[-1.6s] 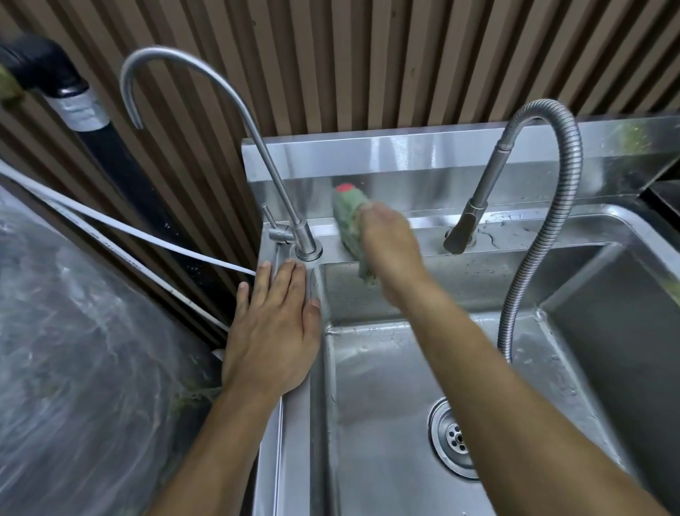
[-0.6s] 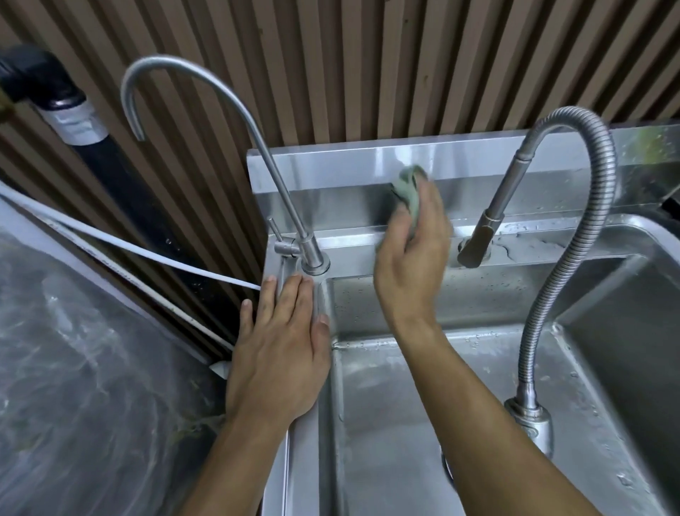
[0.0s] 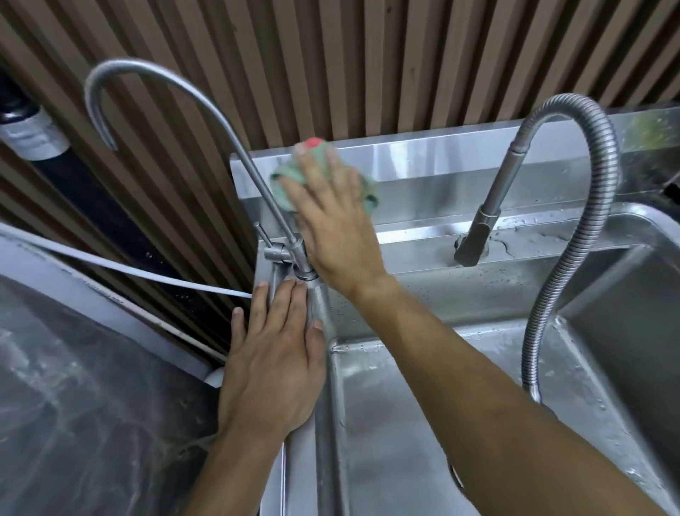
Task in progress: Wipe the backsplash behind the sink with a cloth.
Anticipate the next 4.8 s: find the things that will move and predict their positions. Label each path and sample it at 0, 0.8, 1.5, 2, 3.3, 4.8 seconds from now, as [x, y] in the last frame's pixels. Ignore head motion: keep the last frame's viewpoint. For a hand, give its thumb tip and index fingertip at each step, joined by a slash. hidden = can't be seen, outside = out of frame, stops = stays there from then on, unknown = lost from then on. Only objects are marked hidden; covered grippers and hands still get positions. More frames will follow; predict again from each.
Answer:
green cloth with red tag: [319, 179] [333, 229] [393, 236] [395, 236] [547, 126] [536, 155]
left hand: [313, 317]/[301, 273] [312, 320]/[301, 274] [315, 321]/[301, 280] [315, 323]/[301, 280] [427, 251]/[415, 210] [424, 256]/[412, 224]
right hand: [307, 206]/[291, 164] [326, 262]/[313, 221] [387, 256]/[389, 230] [378, 252]/[393, 224] [510, 167]/[528, 116] [526, 163]/[531, 122]

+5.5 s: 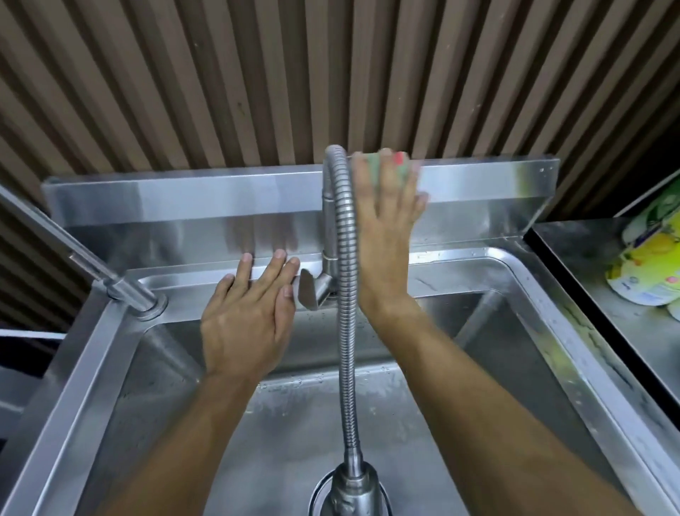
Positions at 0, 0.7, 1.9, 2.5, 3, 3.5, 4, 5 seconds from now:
green cloth with red tag: [382, 179] [423, 183] [374, 200] [379, 223] [374, 220] [369, 218] [365, 215] [405, 206]
left hand: [281, 287]/[282, 256] [283, 289]/[280, 264] [277, 289]/[275, 257] [279, 295]/[279, 265] [274, 301]/[265, 268] [271, 305]/[265, 270] [290, 298]/[280, 255] [293, 294]/[293, 262]
right hand: [351, 195]/[372, 150] [423, 186]/[435, 150] [370, 231]/[341, 197] [397, 255]/[355, 232] unknown

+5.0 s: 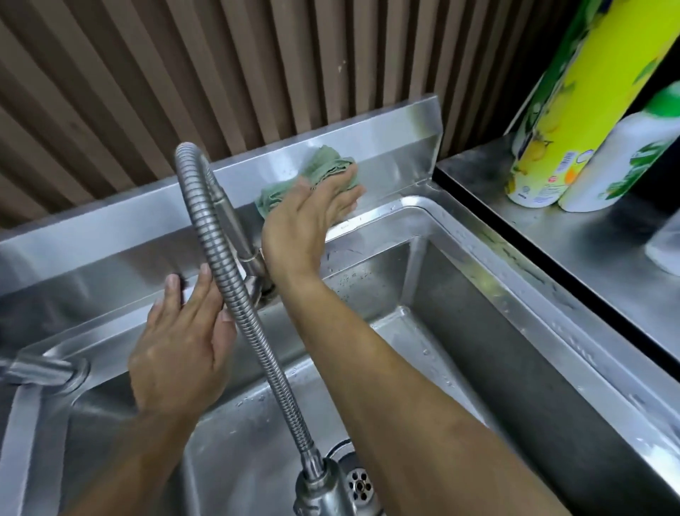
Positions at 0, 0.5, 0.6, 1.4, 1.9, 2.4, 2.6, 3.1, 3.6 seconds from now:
green cloth with red tag: [308, 183] [380, 148] [335, 166] [280, 245] [294, 247] [315, 233] [311, 234] [348, 219] [307, 239]
right hand: [311, 180]/[355, 172] [381, 158]/[406, 163] [339, 177]/[374, 177] [281, 276]/[281, 229] [287, 287]/[286, 238] [311, 269]/[309, 232] [294, 265]/[302, 228] [348, 246]/[354, 213] [317, 267]/[305, 235]

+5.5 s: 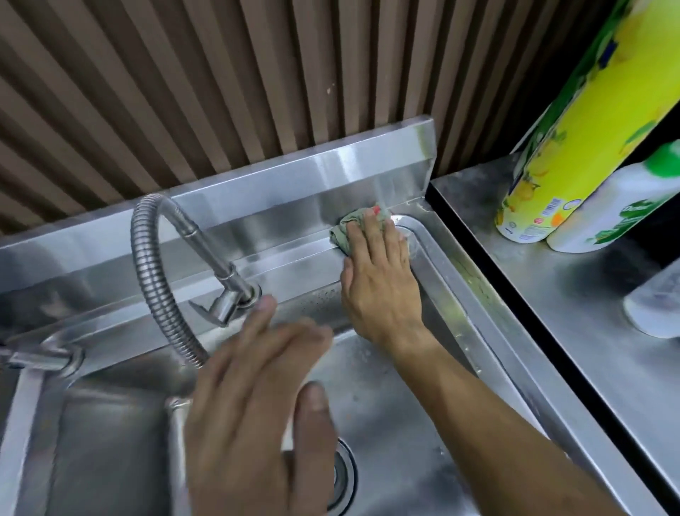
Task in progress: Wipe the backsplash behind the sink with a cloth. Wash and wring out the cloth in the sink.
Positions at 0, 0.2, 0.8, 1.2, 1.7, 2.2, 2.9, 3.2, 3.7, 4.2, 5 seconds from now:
green cloth with red tag: [357, 229] [355, 229] [392, 215] [385, 241] [380, 240] [355, 348] [377, 402] [358, 384] [353, 387] [348, 391] [310, 253]
left hand: [300, 353]/[319, 316] [312, 266]/[310, 239] [317, 277]/[305, 244] [317, 279]/[306, 245] [320, 279]/[310, 245] [360, 377]/[380, 329] [341, 383]/[351, 369] [336, 371]/[346, 362] [322, 442]/[331, 428] [352, 418]/[347, 390] [310, 286]/[289, 253]
right hand: [351, 259]/[357, 224] [351, 257]/[357, 229] [390, 239]/[404, 202] [377, 258]/[388, 243] [362, 248]/[381, 238] [351, 375]/[348, 326] [350, 440]/[348, 433] [356, 404]/[363, 406] [354, 406]/[353, 399] [359, 398]/[344, 366] [325, 273]/[313, 239]

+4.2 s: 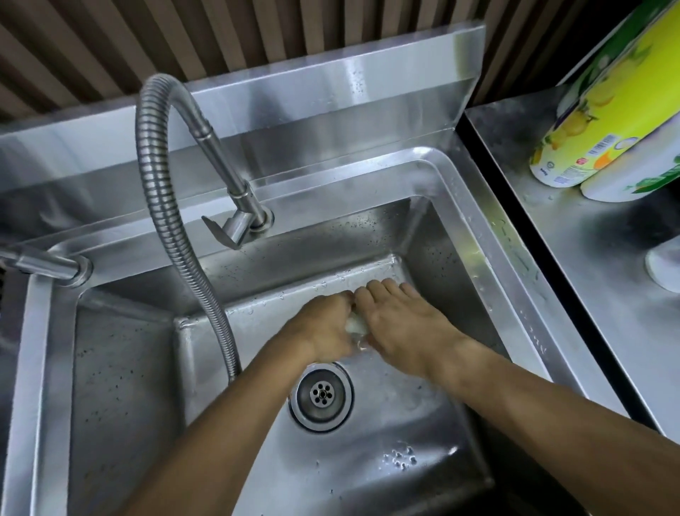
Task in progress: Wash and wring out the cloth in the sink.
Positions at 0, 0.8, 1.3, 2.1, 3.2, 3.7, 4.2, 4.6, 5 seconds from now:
green cloth with red tag: [357, 322] [330, 180] [235, 111] [390, 54] [363, 64] [354, 114] [296, 186] [319, 174] [338, 169]
left hand: [358, 346]/[355, 322] [328, 216]/[307, 180] [321, 243]/[307, 203] [330, 224]/[312, 186] [329, 217]/[314, 180] [321, 242]/[308, 198] [147, 263]/[149, 229] [222, 236]/[221, 198] [219, 235]/[220, 198]
right hand: [367, 329]/[355, 299] [344, 203]/[334, 165] [288, 150]/[240, 93] [394, 99]/[405, 33] [388, 89]/[369, 38] [372, 130]/[361, 93] [310, 193]/[300, 172] [330, 202]/[333, 164] [355, 198]/[349, 164]

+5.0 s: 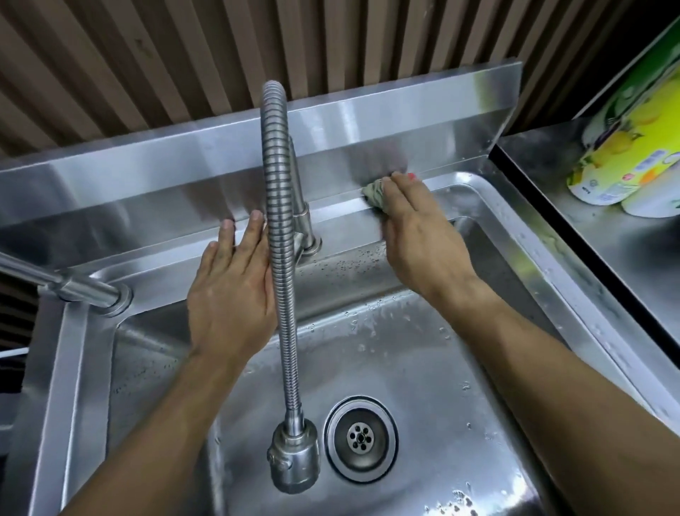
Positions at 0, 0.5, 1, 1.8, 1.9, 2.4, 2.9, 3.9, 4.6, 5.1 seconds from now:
green cloth with red tag: [382, 191] [380, 201] [445, 167] [413, 185] [427, 166] [470, 154] [485, 150] [472, 97] [468, 164] [469, 180]
left hand: [272, 256]/[268, 221] [270, 265]/[266, 228] [410, 268]/[405, 226] [403, 241]/[369, 189] [398, 231]/[388, 186] [393, 224]/[383, 192] [396, 223]/[386, 192] [393, 225]/[384, 193] [394, 226]/[382, 195] [436, 216]/[432, 182]
right hand: [401, 218]/[393, 187] [397, 221]/[377, 198] [453, 177]/[443, 189] [426, 217]/[405, 182] [442, 207]/[430, 165] [453, 178]/[496, 153] [473, 176]/[496, 155] [457, 143]/[472, 82] [468, 188]/[486, 152] [476, 202]/[478, 174]

